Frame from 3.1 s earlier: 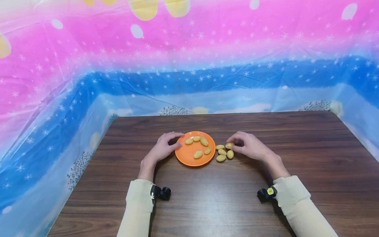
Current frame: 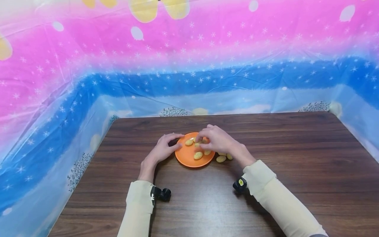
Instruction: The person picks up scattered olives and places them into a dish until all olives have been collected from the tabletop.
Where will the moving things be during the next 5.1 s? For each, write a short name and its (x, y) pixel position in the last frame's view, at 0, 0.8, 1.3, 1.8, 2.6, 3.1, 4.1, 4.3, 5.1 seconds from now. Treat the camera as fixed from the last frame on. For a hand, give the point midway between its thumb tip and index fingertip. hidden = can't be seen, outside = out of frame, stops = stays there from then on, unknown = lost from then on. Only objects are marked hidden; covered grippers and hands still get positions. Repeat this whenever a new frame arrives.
right hand: (194, 144) (190, 145) (196, 144) (202, 144) (212, 147) (219, 149) (223, 154) (223, 153) (219, 152)

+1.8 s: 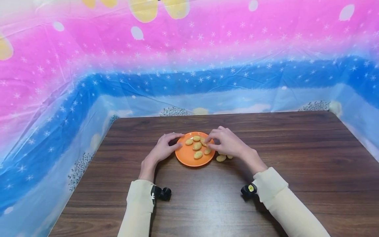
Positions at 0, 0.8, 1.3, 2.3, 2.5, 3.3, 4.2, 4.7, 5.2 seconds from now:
yellow-green olive: (230, 157) (230, 157) (230, 157) (230, 154) (230, 154) (226, 152) (215, 149) (207, 149) (201, 149)
right hand: (202, 144) (212, 146) (219, 148) (223, 153) (223, 152) (219, 151) (209, 149) (201, 148) (195, 148)

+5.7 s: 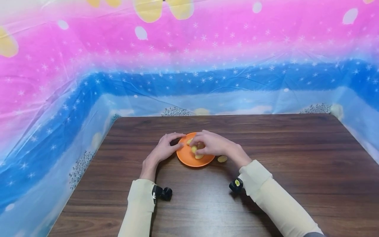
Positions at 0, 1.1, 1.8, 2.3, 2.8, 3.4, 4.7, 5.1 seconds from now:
right hand: (188, 149) (183, 146) (190, 143) (196, 144) (203, 145) (210, 147) (219, 151) (218, 151)

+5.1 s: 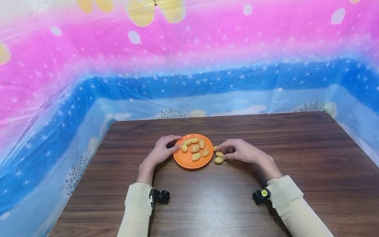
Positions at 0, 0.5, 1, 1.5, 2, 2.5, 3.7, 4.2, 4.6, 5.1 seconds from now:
yellow-green olive: (220, 154) (221, 154) (222, 155) (221, 155) (220, 152) (216, 151) (196, 148) (187, 149) (183, 153) (184, 154)
right hand: (214, 152) (216, 152) (217, 152) (216, 152) (215, 150) (211, 149) (193, 146) (183, 148) (179, 152) (179, 152)

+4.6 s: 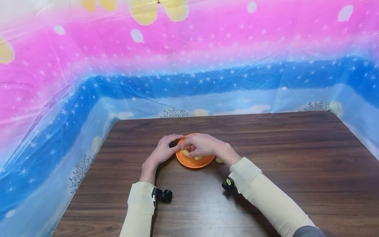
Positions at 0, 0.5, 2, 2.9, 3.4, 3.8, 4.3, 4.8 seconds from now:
yellow-green olive: (219, 149) (219, 149) (219, 149) (220, 149) (220, 148) (218, 145) (213, 146) (205, 148)
right hand: (182, 151) (182, 152) (206, 142) (214, 146) (215, 146) (214, 144) (209, 144) (202, 146)

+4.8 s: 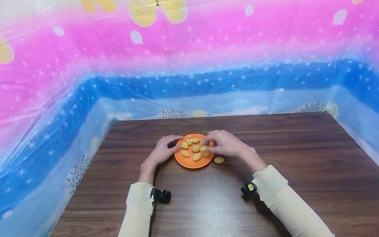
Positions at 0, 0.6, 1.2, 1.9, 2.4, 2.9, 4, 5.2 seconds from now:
yellow-green olive: (204, 148) (193, 153) (188, 158) stops
right hand: (200, 147) (189, 152) (184, 156) (187, 155) (196, 152) (203, 153) (212, 158) (212, 158)

